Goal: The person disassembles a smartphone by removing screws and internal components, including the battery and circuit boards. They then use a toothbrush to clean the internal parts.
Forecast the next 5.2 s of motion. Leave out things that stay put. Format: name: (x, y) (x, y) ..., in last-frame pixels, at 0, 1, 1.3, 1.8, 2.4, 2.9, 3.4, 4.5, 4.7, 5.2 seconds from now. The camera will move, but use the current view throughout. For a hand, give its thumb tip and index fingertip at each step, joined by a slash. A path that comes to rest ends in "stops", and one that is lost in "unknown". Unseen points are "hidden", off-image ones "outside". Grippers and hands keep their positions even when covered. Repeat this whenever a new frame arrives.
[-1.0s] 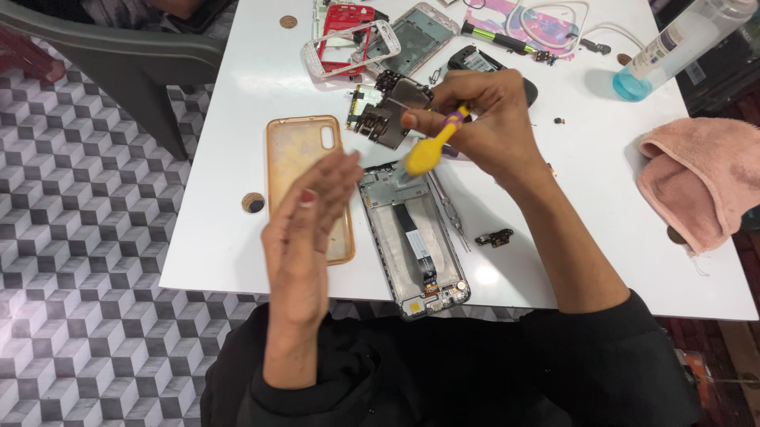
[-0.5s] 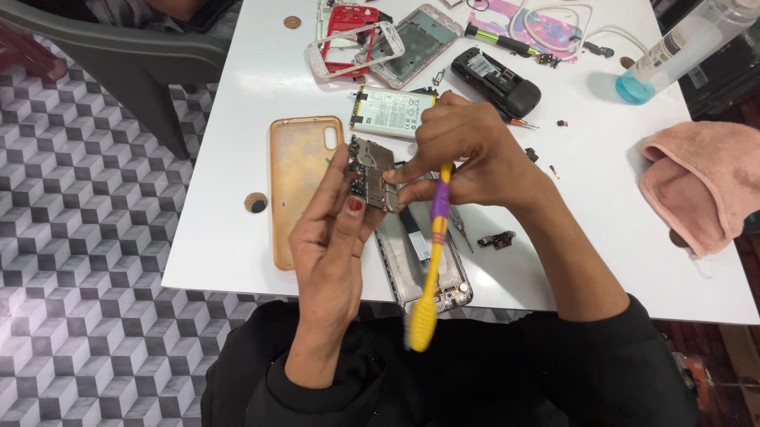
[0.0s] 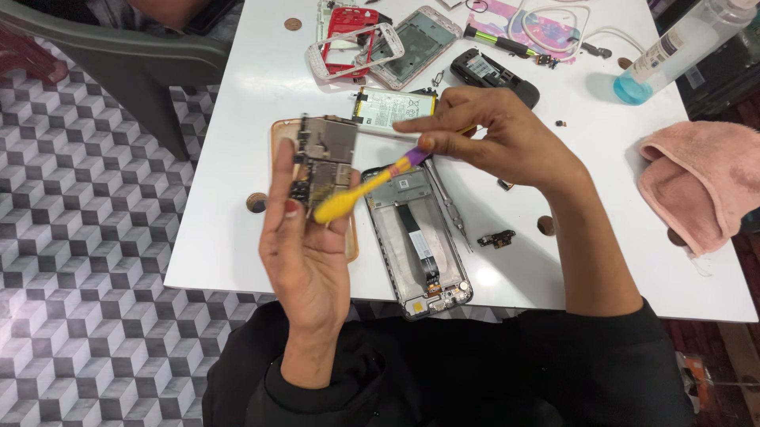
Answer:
smartphone motherboard with metal shields: (324, 161) (304, 151) (302, 150) (298, 149) (291, 151) (290, 156) (286, 152) (277, 158) (279, 163) (293, 158)
yellow and purple toothbrush: (401, 165) (372, 162) (369, 159) (369, 154) (361, 167) (367, 133) (357, 149) (364, 160) (378, 136) (372, 121)
left hand: (295, 199)/(289, 144) (278, 194)/(270, 139) (275, 194)/(267, 140) (265, 191)/(263, 138) (256, 193)/(261, 143) (245, 191)/(265, 150) (244, 189)/(265, 151) (248, 188)/(245, 152) (247, 189)/(244, 153) (261, 186)/(262, 151)
right hand: (422, 146)/(401, 125) (405, 137)/(413, 143) (407, 134)/(409, 138) (402, 141)/(406, 142) (387, 150)/(396, 148) (393, 134)/(397, 137) (389, 138)/(393, 141) (397, 144)/(397, 142) (403, 132)/(402, 133) (402, 123)/(404, 127)

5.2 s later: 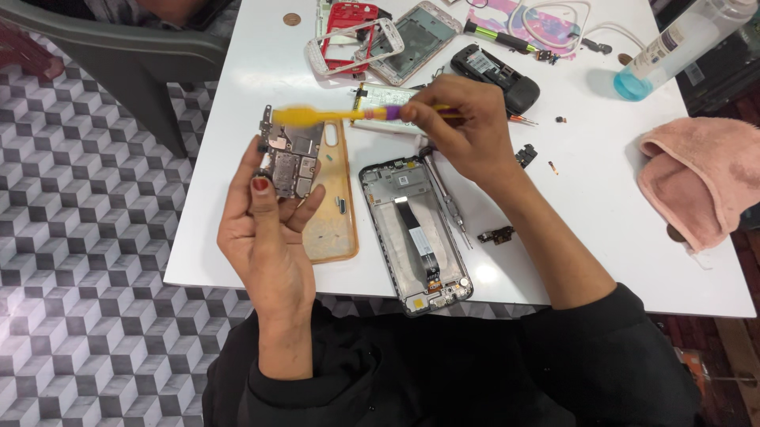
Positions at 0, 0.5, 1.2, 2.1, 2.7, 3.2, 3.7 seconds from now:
yellow and purple toothbrush: (370, 114) (362, 133) (368, 115) (360, 146) (355, 131) (363, 141) (369, 145)
right hand: (401, 116)/(403, 120) (398, 120)/(401, 123) (398, 117)/(403, 126) (391, 137)/(407, 141) (394, 127)/(405, 136) (396, 130)/(409, 136) (401, 136)/(411, 143)

